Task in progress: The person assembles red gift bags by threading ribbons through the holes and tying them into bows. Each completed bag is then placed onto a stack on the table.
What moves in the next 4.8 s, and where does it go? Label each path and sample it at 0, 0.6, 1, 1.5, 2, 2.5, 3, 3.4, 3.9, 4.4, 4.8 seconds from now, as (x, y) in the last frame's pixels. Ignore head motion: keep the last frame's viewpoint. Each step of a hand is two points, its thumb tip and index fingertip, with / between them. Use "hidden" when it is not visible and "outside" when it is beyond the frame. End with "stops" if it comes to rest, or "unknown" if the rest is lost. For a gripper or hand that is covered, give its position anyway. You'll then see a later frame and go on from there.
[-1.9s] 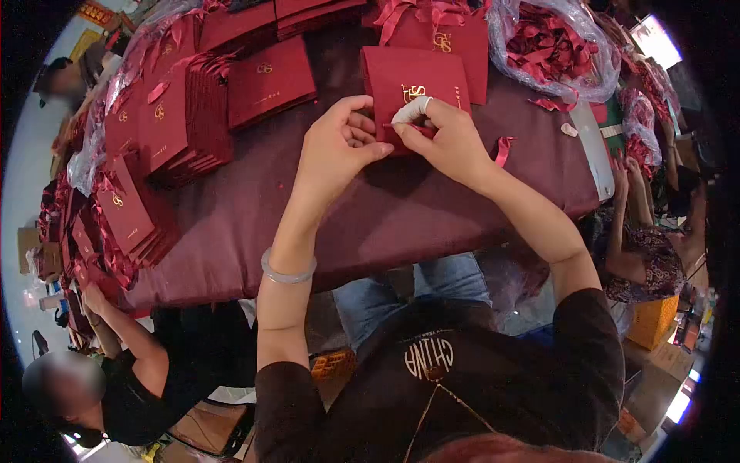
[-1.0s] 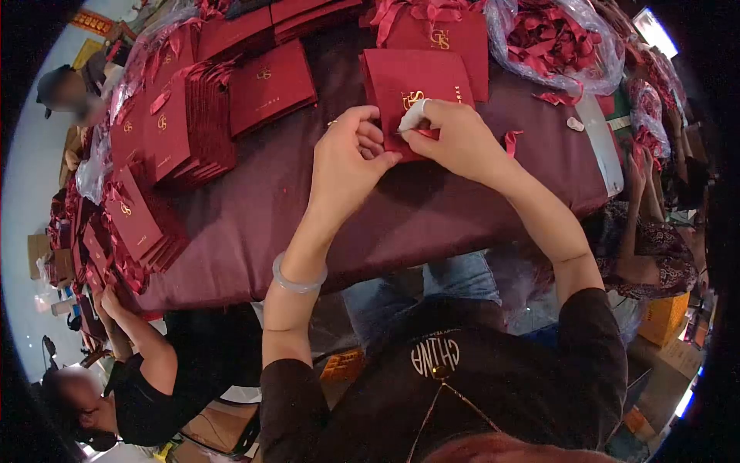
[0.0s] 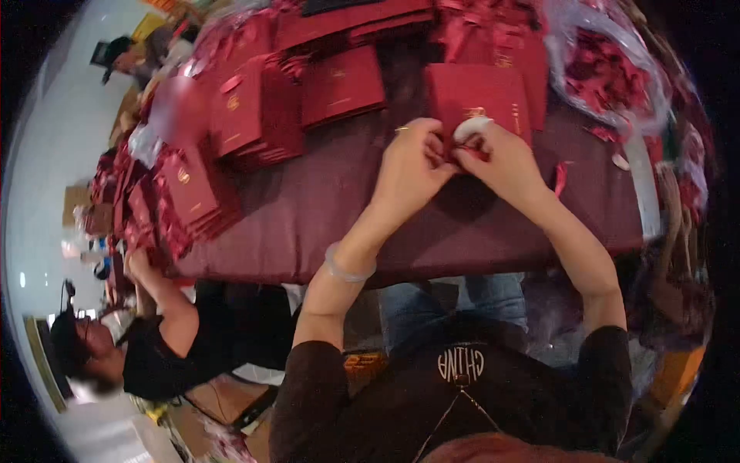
red paper gift bag with gold logo: (478, 106) (483, 94) (484, 87) (480, 102) (464, 124) (467, 135) (475, 161) (470, 156) (472, 157) (487, 159) (486, 164)
red satin ribbon: (561, 177) hidden hidden hidden (409, 162) (481, 172) (463, 143) (478, 154) (468, 169) (480, 172) (485, 178)
left hand: (455, 169)/(441, 131) (439, 165)/(449, 138) (446, 157)/(448, 131) (423, 170)/(437, 156) (371, 163)/(378, 147) (435, 132)/(413, 132) (439, 154)/(414, 142) (436, 144)/(419, 129) (434, 136)/(428, 118) (457, 147)/(450, 117) (458, 151)/(450, 120)
right hand: (460, 154)/(464, 137) (474, 140)/(472, 134) (477, 135)/(473, 129) (473, 163)/(464, 144) (468, 166)/(449, 145) (476, 158)/(461, 123) (513, 129)/(494, 93) (539, 84)/(525, 89) (473, 139)/(467, 125) (483, 129)/(487, 117) (482, 138)/(488, 126)

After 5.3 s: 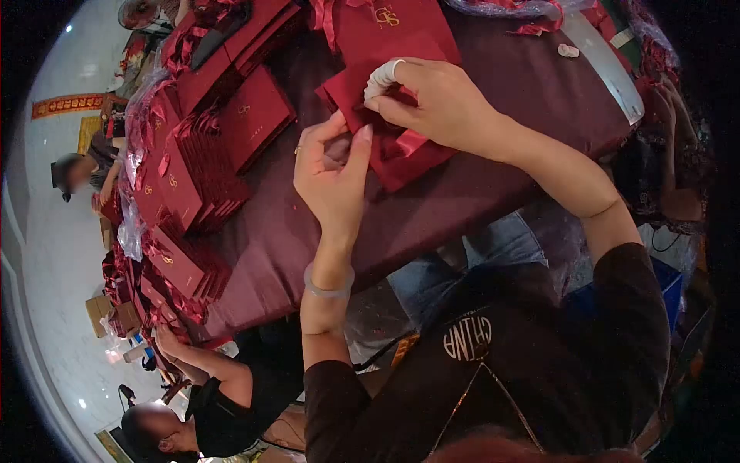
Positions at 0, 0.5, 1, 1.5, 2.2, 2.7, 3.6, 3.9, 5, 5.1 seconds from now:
red paper gift bag with gold logo: (391, 130) (400, 137) (405, 129) (411, 136) (411, 141) (408, 143) (380, 137) stops
red satin ribbon: (408, 142) (406, 149) (417, 140) (414, 129) (364, 162) (371, 160) (312, 178) stops
red satin ribbon: (535, 29) (535, 29) (535, 29) (535, 29) (535, 29) (535, 29) (535, 29) (533, 29) (357, 136) (364, 146)
left hand: (364, 132)/(340, 113) (373, 131)/(350, 109) (355, 129)/(345, 108) (343, 135)/(340, 135) (328, 207)/(311, 193) (368, 243)/(353, 238) (278, 136)/(253, 129) (312, 154)/(306, 168) (337, 155)/(344, 153) (352, 157)/(356, 159)
right hand: (374, 106)/(379, 89) (381, 115)/(380, 104) (372, 102)/(371, 91) (386, 43)/(372, 84) (366, 69)/(372, 98) (366, 69)/(369, 95) outside (531, 3)/outside (412, 97)/(400, 95) (382, 110)/(352, 81)

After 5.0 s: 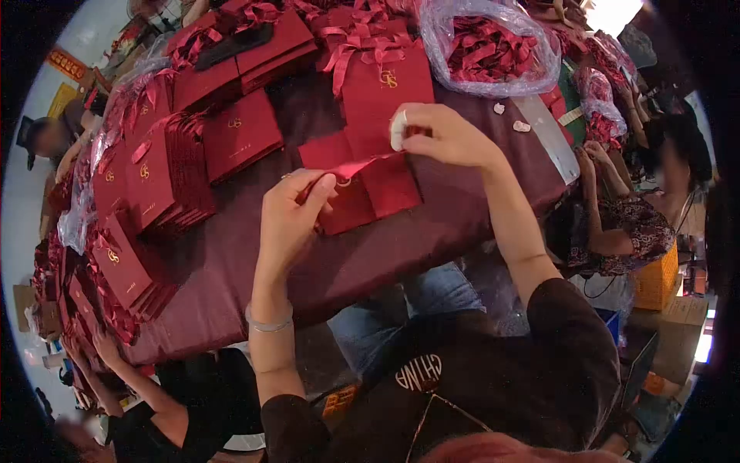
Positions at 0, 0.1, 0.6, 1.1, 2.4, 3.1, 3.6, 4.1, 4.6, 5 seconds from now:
red paper gift bag with gold logo: (361, 182) (361, 182) (361, 182) (355, 188) (356, 147) (358, 161) (357, 144) (357, 144) (358, 145) (368, 147)
red satin ribbon: (360, 166) (369, 172) (422, 128) (432, 138) (444, 130) (448, 133) (449, 132) (445, 138) stops
left hand: (332, 180)/(335, 182) (345, 185)/(345, 189) (281, 180)/(280, 190) (321, 185)/(305, 180) (338, 204)/(318, 159) (339, 202)/(328, 162) (339, 204)/(332, 170) (341, 203)/(331, 173) (345, 208)/(334, 179) (349, 212)/(339, 180)
right hand: (405, 145)/(394, 142) (385, 149)/(369, 120) (354, 155)/(353, 156) (345, 172)/(343, 172) (357, 180)/(349, 171) (358, 155)/(348, 145) (354, 175)/(347, 168) (354, 183)/(351, 177) (359, 194)/(351, 185) (362, 199)/(356, 187)

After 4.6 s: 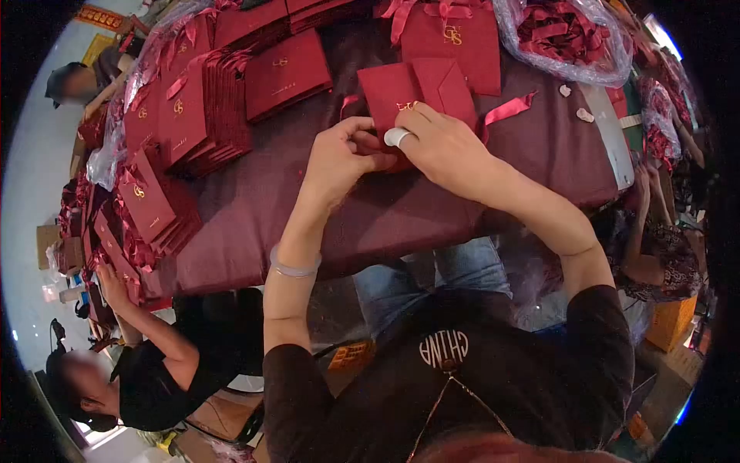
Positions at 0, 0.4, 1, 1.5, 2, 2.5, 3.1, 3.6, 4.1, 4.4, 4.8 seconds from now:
red paper gift bag with gold logo: (414, 97) (427, 101) (428, 104) (444, 146) (434, 152) (426, 150) (417, 136) (404, 131) (348, 85) (381, 104) (375, 117)
red satin ribbon: (505, 110) (509, 113) (517, 111) (526, 103) (525, 105) (445, 160) (411, 167) (408, 175) (406, 87) (391, 128) (381, 141)
left hand: (391, 161)/(383, 129) (395, 167)/(389, 131) (394, 163)/(391, 132) (400, 163)/(400, 142) (374, 168)/(381, 145) (361, 167)/(365, 154) (274, 142)/(284, 115) (378, 129)/(353, 112) (316, 102)/(303, 93) (332, 106)/(323, 92) (339, 109)/(334, 89)
right hand: (409, 149)/(402, 137) (411, 154)/(406, 141) (403, 147)/(399, 124) (425, 146)/(414, 143) (423, 159)/(402, 148) (416, 162)/(398, 152) (418, 173)/(385, 147) (436, 199)/(382, 164) (474, 47)/(464, 28) (474, 52)/(446, 37) (363, 85)/(353, 71)

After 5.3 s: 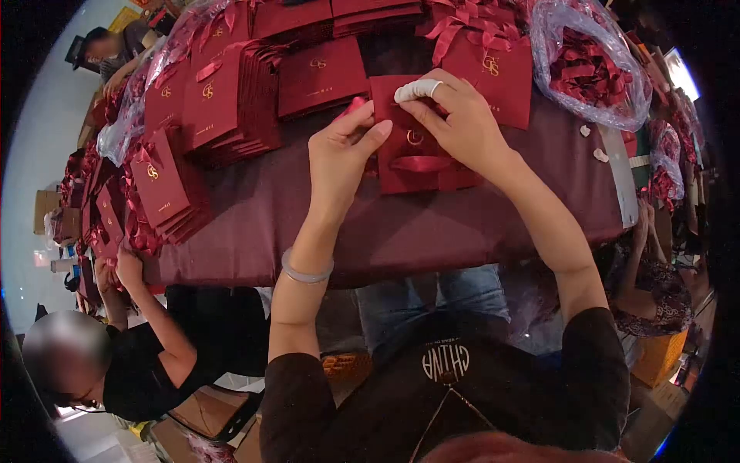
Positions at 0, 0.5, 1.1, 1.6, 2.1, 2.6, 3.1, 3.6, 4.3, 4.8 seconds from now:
red paper gift bag with gold logo: (421, 139) (417, 151) (418, 144) (427, 150) (428, 159) (414, 171) (415, 171) (417, 183) (415, 182) (417, 173)
red satin ribbon: (422, 164) (419, 169) (428, 170) (439, 169) (448, 162) (387, 164) (373, 166) (372, 173) (371, 171) (376, 168)
left hand: (387, 126)/(381, 102) (393, 134)/(383, 106) (391, 133)/(380, 107) (385, 128)/(380, 108) (375, 131)/(380, 118) (327, 156)/(320, 158) (345, 199)/(344, 184) (365, 207)/(365, 197) (354, 227)/(370, 213) (352, 213)/(355, 203)
right hand: (409, 105)/(408, 96) (415, 122)/(410, 106) (409, 108)/(407, 104) (412, 109)/(419, 90) (432, 71)/(413, 92) (416, 90)/(403, 110) (405, 97)/(397, 116) (378, 173)/(393, 150) (397, 174)/(391, 160) (397, 134)/(390, 134)

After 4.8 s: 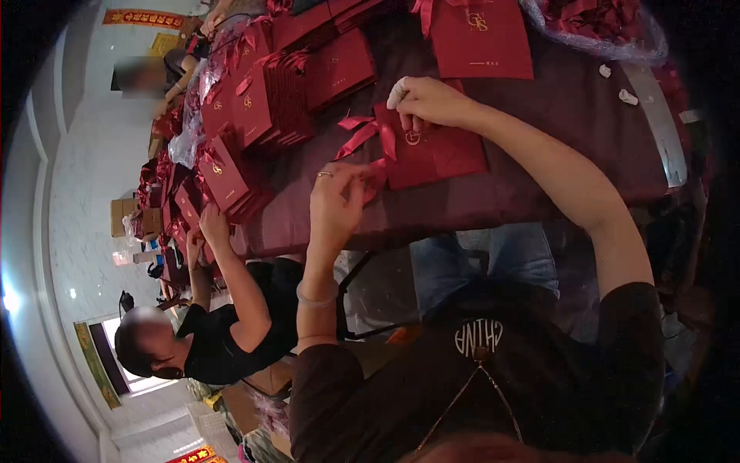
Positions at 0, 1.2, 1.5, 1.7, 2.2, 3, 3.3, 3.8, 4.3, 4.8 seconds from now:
red paper gift bag with gold logo: (429, 139) (483, 51) (483, 44) stops
red satin ribbon: (387, 140) (439, 9) (467, 5) stops
red paper gift bag with gold logo: (339, 67) (380, 91) (427, 147) (425, 147) (426, 129) (435, 133) (437, 131) (394, 163) stops
red satin ribbon: hidden hidden hidden hidden (585, 11) (461, 59) (433, 163) (443, 173) stops
left hand: (364, 180)/(367, 172) (410, 112)/(399, 99) (412, 134)/(386, 107) (395, 160)/(372, 121) (394, 143)/(368, 114) (393, 144)/(376, 125) (396, 145)/(379, 126) (242, 265)/(306, 229) (264, 438)/(323, 433) (282, 451)/(327, 437)
right hand: (397, 108)/(395, 109) (446, 4)/(466, 17) outside (581, 9)/(587, 1) (578, 28)/(587, 23) (481, 3)/outside (416, 48)/(384, 56) (399, 122)/(395, 108) stops

